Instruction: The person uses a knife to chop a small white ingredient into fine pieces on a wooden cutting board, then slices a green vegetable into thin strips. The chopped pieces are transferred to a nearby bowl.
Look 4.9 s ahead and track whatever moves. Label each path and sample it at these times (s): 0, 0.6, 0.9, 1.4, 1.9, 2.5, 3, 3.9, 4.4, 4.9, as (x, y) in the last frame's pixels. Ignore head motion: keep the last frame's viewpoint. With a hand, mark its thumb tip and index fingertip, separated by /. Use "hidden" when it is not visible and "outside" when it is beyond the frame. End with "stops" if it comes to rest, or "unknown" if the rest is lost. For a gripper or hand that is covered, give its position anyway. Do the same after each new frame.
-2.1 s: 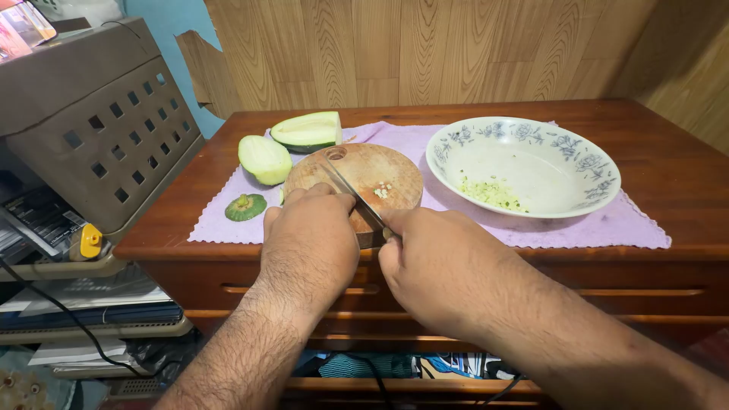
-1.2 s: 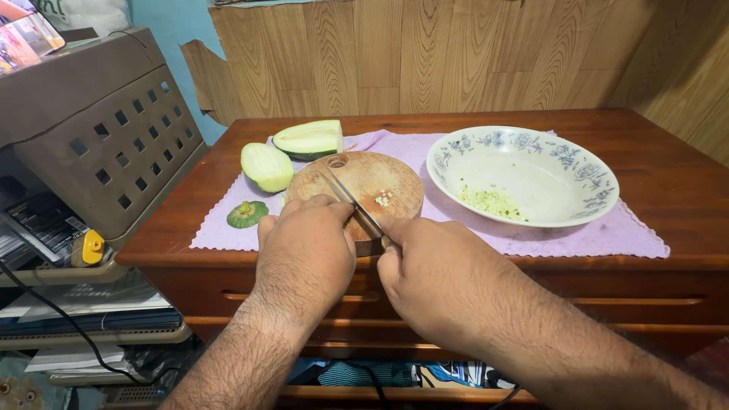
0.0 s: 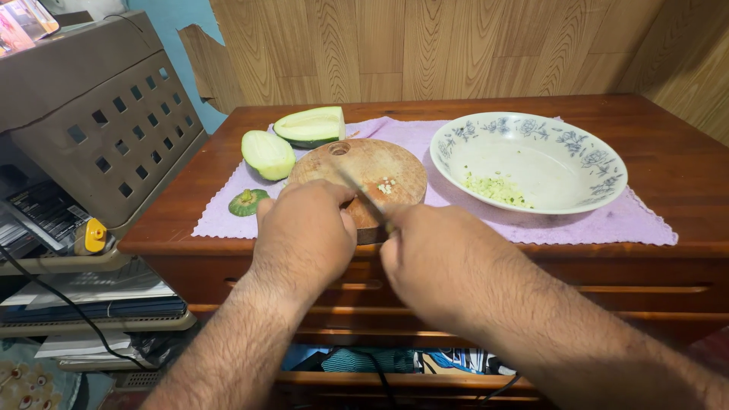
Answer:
kitchen knife with wooden handle: (374, 210) (379, 211) (382, 211) (370, 208) (382, 206) (388, 204) (380, 202) stops
left hand: (342, 215)/(353, 192) (368, 227)/(368, 192) (344, 208)/(341, 156) (344, 208)/(345, 198) (332, 199)/(340, 193) (350, 202)/(364, 194) (348, 204)/(363, 194) (346, 209)/(354, 201) stops
right hand: (395, 241)/(402, 241) (403, 253)/(406, 237) (404, 238)/(414, 242) (392, 246)/(395, 241) (401, 233)/(409, 242) (406, 236)/(408, 235) (401, 235)/(399, 230) (398, 234)/(388, 220) stops

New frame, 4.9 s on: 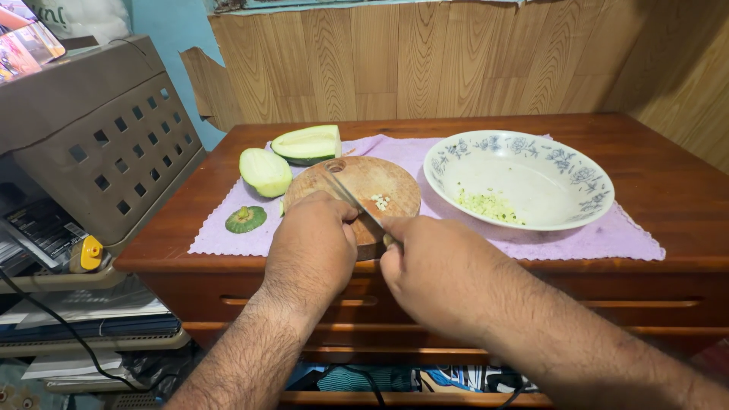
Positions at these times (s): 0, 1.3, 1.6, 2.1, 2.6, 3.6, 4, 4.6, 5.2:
kitchen knife with wooden handle: (371, 222) (371, 231) (372, 230) (384, 222) (374, 227) (397, 234) (397, 232) (395, 221) (371, 231)
left hand: (344, 224)/(349, 217) (341, 224)/(347, 217) (342, 224)/(350, 216) (342, 217)/(353, 215) (347, 224)/(353, 223) (389, 204)/(379, 216) (385, 196)/(375, 207) (337, 216)/(338, 205) (352, 233)/(349, 228)
right hand: (394, 251)/(386, 240) (396, 262)/(386, 250) (391, 258)/(385, 249) (405, 248)/(398, 234) (395, 260)/(396, 261) (404, 252)/(417, 250) (405, 255)/(412, 247) (407, 251)/(402, 216) (400, 278)/(382, 231)

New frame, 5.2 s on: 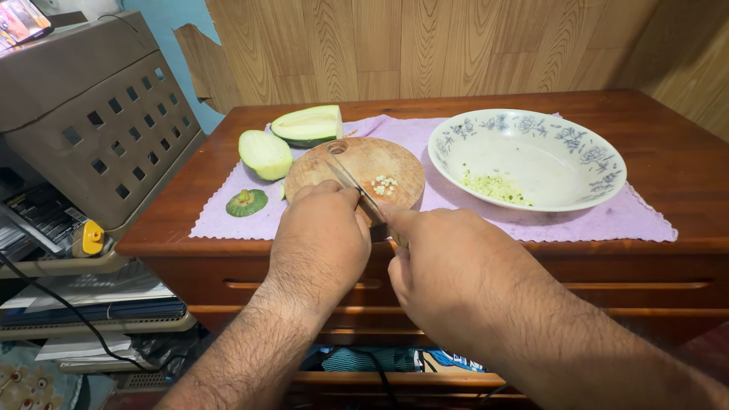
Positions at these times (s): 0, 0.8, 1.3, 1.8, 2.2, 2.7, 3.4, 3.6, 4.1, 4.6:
kitchen knife with wooden handle: (374, 212) (368, 204) (370, 205) (367, 204) (368, 206) (360, 200) (364, 205) (362, 205) (376, 200) (361, 208)
right hand: (404, 260)/(386, 213) (396, 259)/(392, 230) (396, 254)/(392, 230) (404, 261)/(399, 227) (401, 258)/(397, 238) (395, 262)/(389, 226) (396, 261)/(386, 221) (394, 262)/(384, 224) (401, 245)/(398, 220) (388, 253)/(379, 224)

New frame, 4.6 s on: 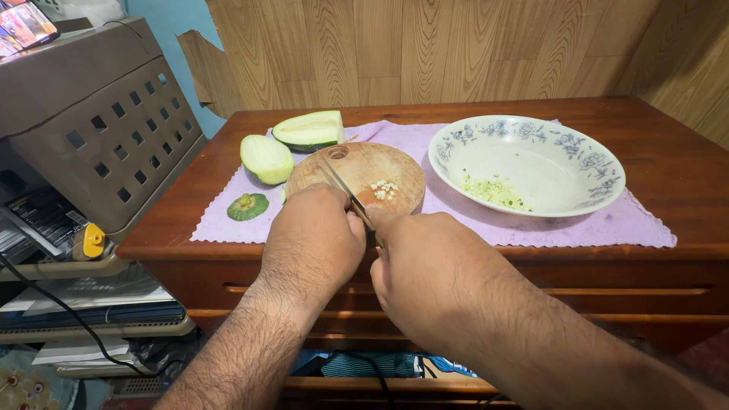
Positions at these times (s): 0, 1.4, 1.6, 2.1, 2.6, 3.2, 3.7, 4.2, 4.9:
kitchen knife with wooden handle: (360, 211) (364, 198) (355, 207) (348, 205) (376, 206) (353, 210) (369, 208) (413, 192) (419, 204)
left hand: (351, 216)/(341, 219) (352, 216)/(342, 217) (349, 215)/(341, 214) (348, 217)/(343, 220) (348, 215)/(341, 211) (342, 216)/(339, 220) (348, 212)/(348, 199) (349, 199)/(355, 175) (332, 198)/(358, 176)
right hand: (386, 256)/(378, 227) (391, 249)/(388, 218) (377, 250)/(367, 207) (373, 253)/(366, 220) (396, 246)/(387, 208) (382, 260)/(370, 226) (396, 254)/(383, 217) (452, 234)/(440, 207) (467, 239)/(436, 213)

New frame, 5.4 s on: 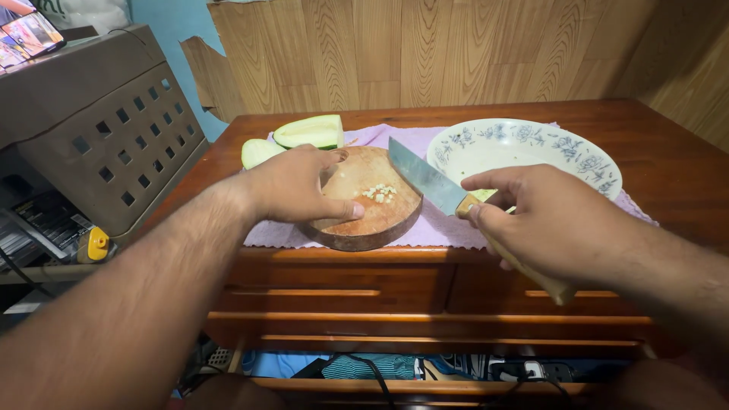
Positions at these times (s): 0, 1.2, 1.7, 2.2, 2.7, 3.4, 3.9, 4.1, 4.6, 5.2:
kitchen knife with wooden handle: (458, 202) (433, 225) (408, 234) (394, 239) (394, 240) (552, 182) (563, 187) (563, 192) (544, 174) (520, 167)
small pile of diced white pieces: (379, 192) (379, 192) (359, 202) (351, 203) (356, 203) (510, 161) hidden hidden hidden hidden
left hand: (351, 216)/(330, 168) (350, 202)/(344, 193) (357, 217)/(347, 197) (347, 199)/(353, 190) (347, 198)/(357, 192) (494, 158)/(489, 161) (497, 170)/(492, 170) (501, 167)/(490, 164) (451, 148)/(436, 158) (420, 161)/(411, 165)
right hand: (468, 213)/(461, 191) (436, 229)/(430, 219) (410, 235)/(409, 226) (397, 241)/(387, 238) (402, 240)/(391, 232) (563, 196)/(555, 177) (560, 199)/(556, 184) (571, 206)/(566, 199) (563, 201)/(556, 177) (534, 191)/(536, 164)

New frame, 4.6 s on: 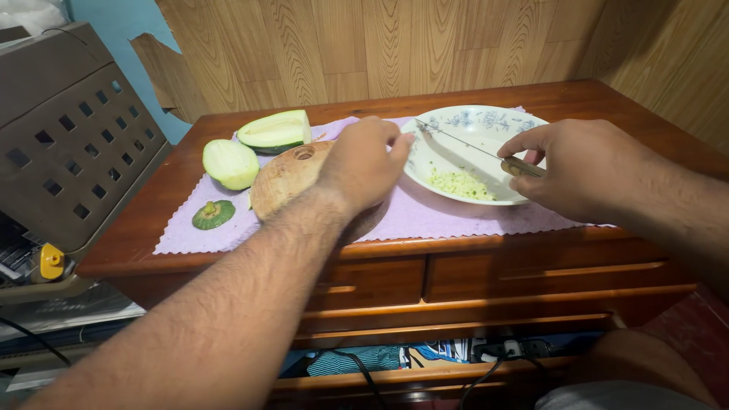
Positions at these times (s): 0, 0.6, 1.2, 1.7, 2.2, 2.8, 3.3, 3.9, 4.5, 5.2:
kitchen knife with wooden handle: (499, 159) (476, 153) (491, 155) stops
left hand: (410, 137)/(398, 148) (380, 152)/(373, 156) (386, 141)/(373, 116) (203, 114)/(281, 100) (197, 95)/(252, 136) (237, 82)/(305, 80) (319, 106)/(333, 119) (332, 123)/(336, 143) stops
right hand: (521, 185)/(514, 161) (493, 176)/(495, 149) (384, 141)/(396, 88) (520, 74)/(460, 79) (523, 63)/(491, 104) (480, 72)/(435, 77) (414, 96)/(398, 61) (442, 52)/(427, 8) (459, 53)/(452, 4) (491, 99)/(500, 54)

